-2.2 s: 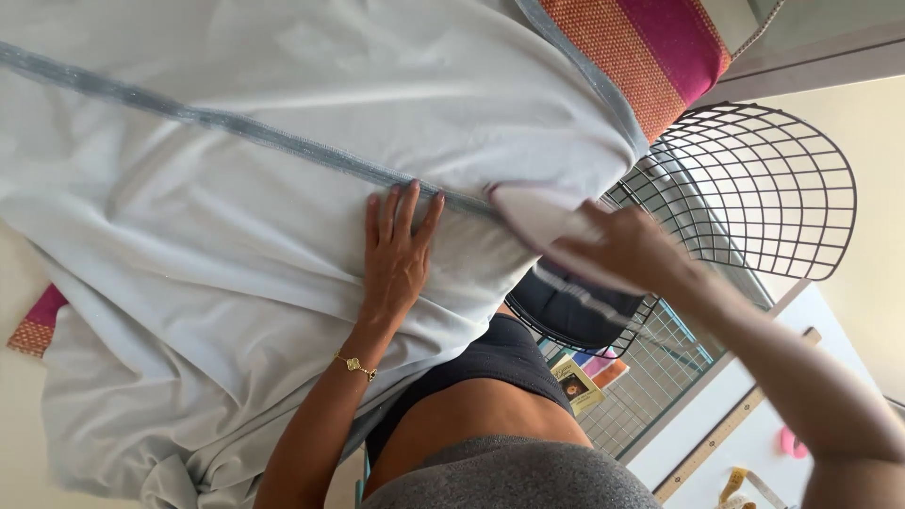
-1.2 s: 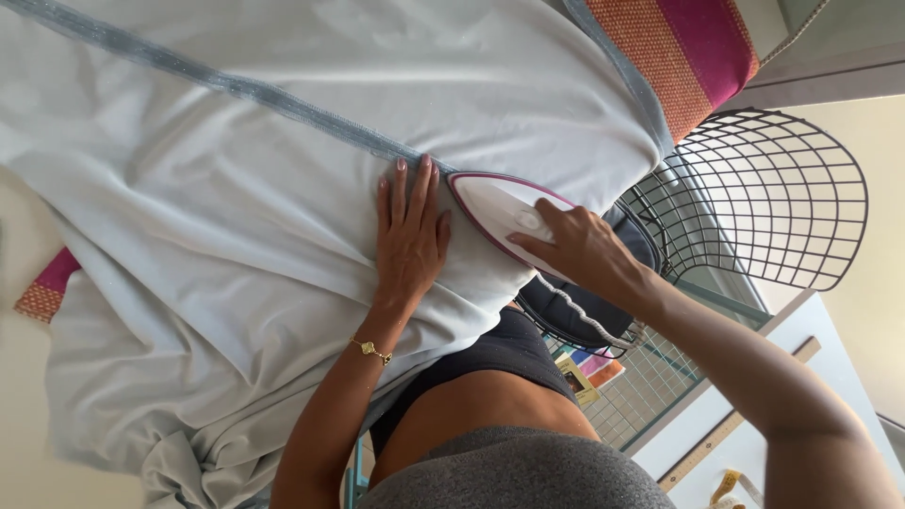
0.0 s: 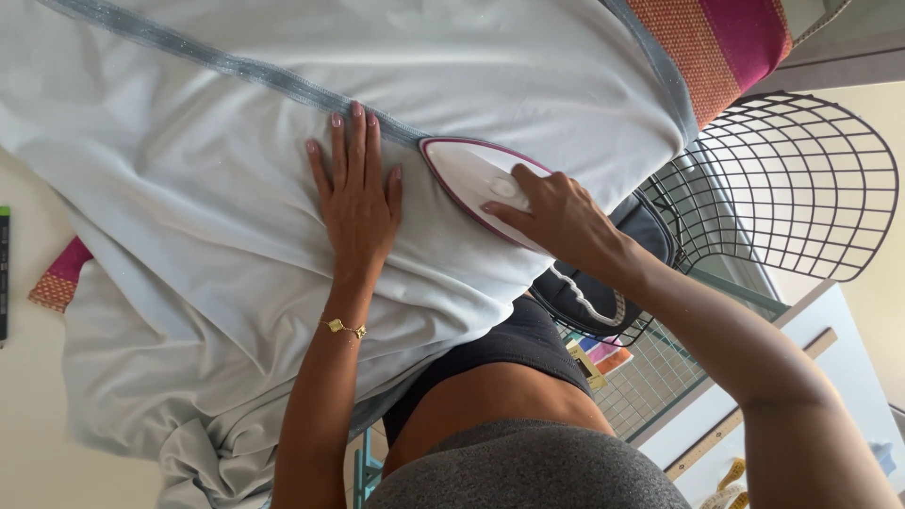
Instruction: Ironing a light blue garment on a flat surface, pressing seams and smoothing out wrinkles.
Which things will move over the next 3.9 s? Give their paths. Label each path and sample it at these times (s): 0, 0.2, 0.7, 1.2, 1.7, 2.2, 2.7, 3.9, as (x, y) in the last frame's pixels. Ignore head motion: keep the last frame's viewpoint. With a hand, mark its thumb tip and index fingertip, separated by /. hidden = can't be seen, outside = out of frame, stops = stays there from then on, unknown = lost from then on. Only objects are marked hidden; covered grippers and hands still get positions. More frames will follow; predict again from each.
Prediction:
white and magenta iron: (495, 191) (498, 192) (459, 169) (430, 158) (405, 147) (389, 132) (412, 135) (508, 188)
left hand: (399, 164)/(372, 116) (397, 164)/(370, 117) (354, 144)/(325, 100) (346, 140)/(316, 96) (326, 147)/(277, 103) (322, 150)/(269, 106) (321, 148)/(271, 105) (317, 156)/(317, 95)
right hand: (493, 209)/(518, 195) (489, 205)/(512, 190) (454, 189)/(489, 173) (426, 177)/(463, 157) (392, 159)/(435, 142) (376, 142)/(423, 132) (398, 148)/(443, 136) (496, 203)/(526, 197)

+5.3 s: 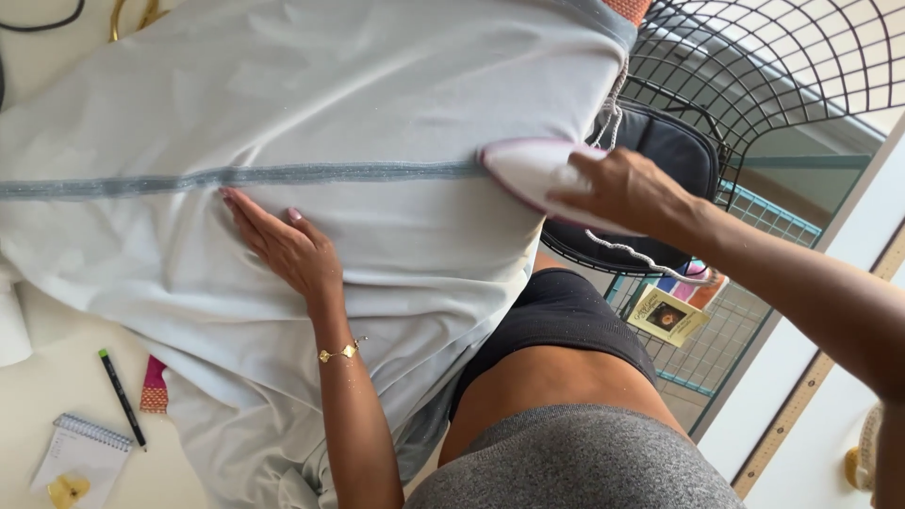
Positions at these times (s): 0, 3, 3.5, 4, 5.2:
white and magenta iron: (563, 181) outside stops
light blue garment with white lining: (297, 219) hidden outside (341, 363) (363, 370)

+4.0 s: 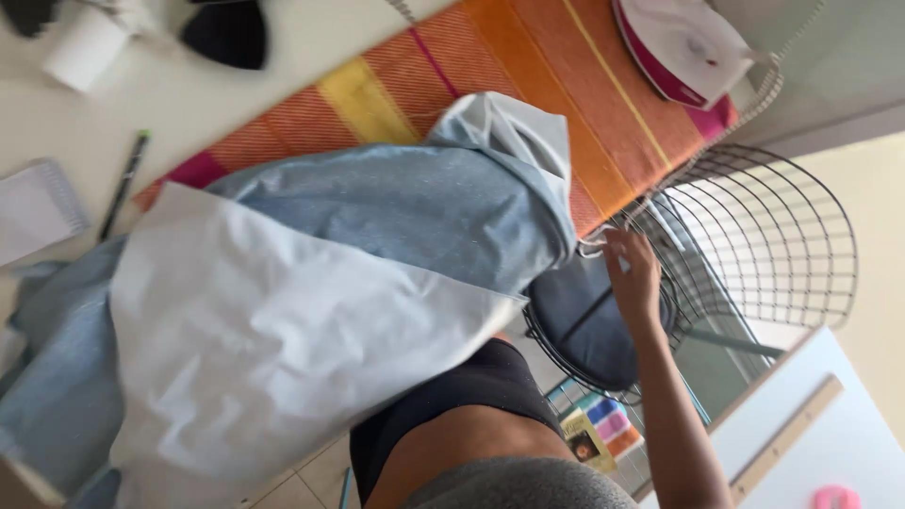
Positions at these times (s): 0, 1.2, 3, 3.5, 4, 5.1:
light blue garment with white lining: (297, 304) (324, 312) hidden outside (250, 210) (298, 144)
left hand: (123, 446)/(78, 420) (483, 476)/(488, 464) unknown
right hand: (597, 251)/(595, 244) (501, 332)/(477, 345) unknown

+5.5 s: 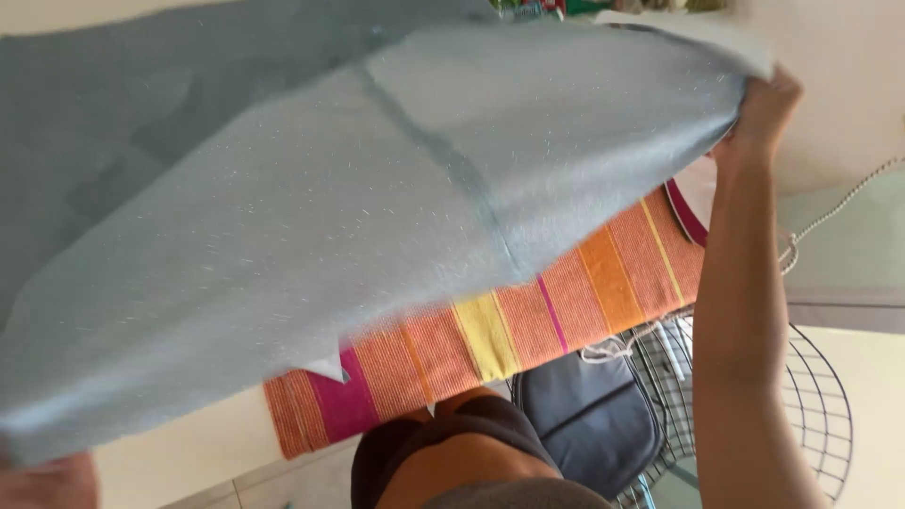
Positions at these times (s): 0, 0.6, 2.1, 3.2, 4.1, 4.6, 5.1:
white and magenta iron: (693, 202) (693, 202) (693, 202) (516, 321) (467, 277) (445, 225) (448, 212)
light blue garment with white lining: (325, 198) (343, 262) (334, 267) stops
right hand: (724, 91)/(733, 80) (651, 195)/(643, 191) (718, 184)/(758, 154) (535, 342)/(542, 322) (475, 286)/(490, 290) (450, 236)/(469, 236) (453, 229)/(472, 227)

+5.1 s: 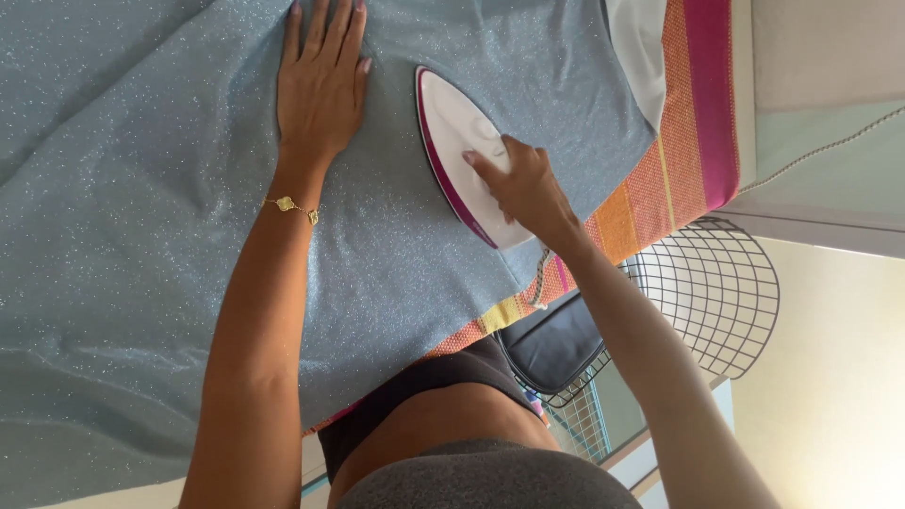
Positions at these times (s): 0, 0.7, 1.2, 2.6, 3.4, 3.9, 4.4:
white and magenta iron: (468, 158) (499, 254) (523, 263) (442, 131) (512, 281) (697, 175) (728, 135)
light blue garment with white lining: (276, 212) (276, 212) (276, 212) (276, 212) (276, 212) (276, 212) (326, 185)
left hand: (369, 56)/(362, 4) (440, 139)/(432, 84) (441, 138)/(435, 85) (337, 94)/(323, 41) (361, 89)/(334, 36) (387, 309)/(387, 286) (350, 401)/(333, 397)
right hand: (463, 171)/(480, 164) (507, 270)/(519, 254) (522, 280)/(533, 273) (440, 134)/(455, 118) (527, 291)/(537, 264) (702, 166)/(703, 192) (627, 66)/(659, 43)

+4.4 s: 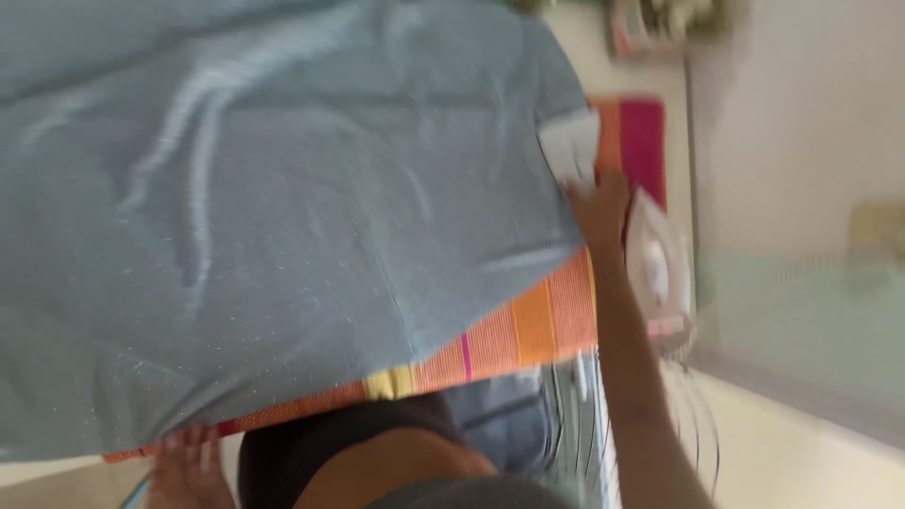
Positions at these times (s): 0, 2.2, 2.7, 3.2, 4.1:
white and magenta iron: (658, 269) (658, 269) (658, 269) (658, 269) (349, 350)
light blue garment with white lining: (276, 219) (246, 228) stops
left hand: (204, 433)/(191, 424) (286, 351)/(288, 324) (262, 291)/(238, 254) (364, 314)/(378, 271) (293, 190)/(290, 141)
right hand: (567, 181)/(599, 169) (412, 298)/(422, 268) (593, 232)/(623, 203) (671, 256)/(690, 255) (351, 368)/(369, 360)

